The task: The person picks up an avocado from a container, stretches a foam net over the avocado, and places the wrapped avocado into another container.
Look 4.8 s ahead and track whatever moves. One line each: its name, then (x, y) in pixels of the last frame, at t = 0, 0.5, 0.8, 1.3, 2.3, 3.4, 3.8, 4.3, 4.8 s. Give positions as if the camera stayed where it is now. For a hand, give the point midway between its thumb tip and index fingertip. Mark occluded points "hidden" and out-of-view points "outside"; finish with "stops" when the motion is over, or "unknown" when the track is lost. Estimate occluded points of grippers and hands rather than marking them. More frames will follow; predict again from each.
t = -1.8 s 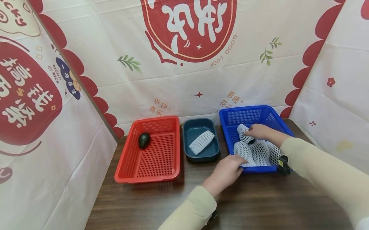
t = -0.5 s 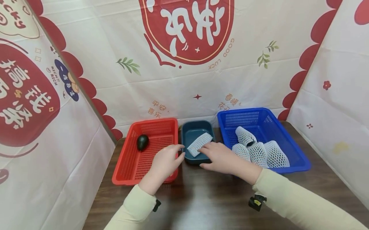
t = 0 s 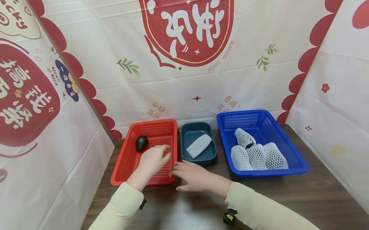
dark green avocado: (141, 143) (141, 143) (144, 140) (144, 141) hidden (150, 144) (159, 142) (175, 148) (188, 155)
left hand: (176, 151) (161, 145) (152, 143) (150, 142) unknown
right hand: (179, 180) (173, 181) (173, 181) (174, 182) (173, 183) (174, 169) (187, 157) (198, 153) (205, 155)

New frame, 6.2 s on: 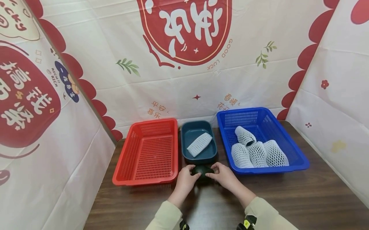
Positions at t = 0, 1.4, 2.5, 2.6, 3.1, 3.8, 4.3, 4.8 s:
white foam net sleeve: (199, 144) (199, 144) (199, 144) (199, 143) (195, 146) (198, 146) (199, 150) (206, 156)
left hand: (204, 169) (203, 167) (204, 167) (204, 167) (202, 161) (199, 154) (198, 154) (201, 158)
right hand: (215, 172) (205, 156) (199, 154) (199, 154) (203, 146) (208, 146) (213, 151) (213, 155)

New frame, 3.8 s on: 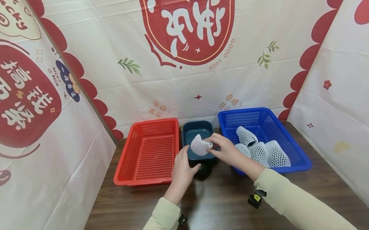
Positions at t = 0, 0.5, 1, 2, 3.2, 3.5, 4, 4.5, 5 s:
dark green avocado: (203, 170) (203, 170) (203, 170) (203, 169) (204, 169) (201, 166) (195, 162) (200, 165) (203, 166)
white foam net sleeve: (201, 146) (202, 150) (209, 157) (218, 159) (221, 159) (223, 158) (222, 162) (216, 165) (212, 166)
left hand: (200, 155) (200, 154) (203, 158) (208, 166) (207, 166) (203, 163) (197, 159) (203, 162) (206, 163)
right hand: (210, 146) (215, 151) (215, 156) (229, 159) (233, 162) (234, 162) (232, 166) (226, 168) (215, 166)

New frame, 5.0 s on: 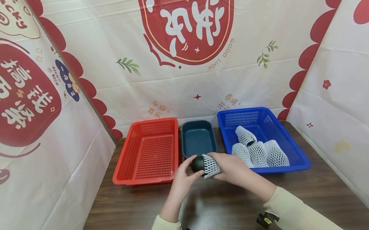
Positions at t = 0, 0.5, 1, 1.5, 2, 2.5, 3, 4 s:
dark green avocado: (202, 165) (205, 166) (207, 167) (207, 167) (208, 165) (207, 166) (203, 158) (229, 152)
white foam net sleeve: (212, 165) (211, 166) (208, 167) (207, 167) (209, 165) (208, 165) (203, 154) (227, 148)
left hand: (206, 162) (205, 163) (206, 165) (207, 166) (203, 161) (206, 158) (201, 153) (229, 156)
right hand: (214, 166) (212, 166) (208, 167) (206, 168) (211, 165) (210, 166) (211, 165) (234, 150)

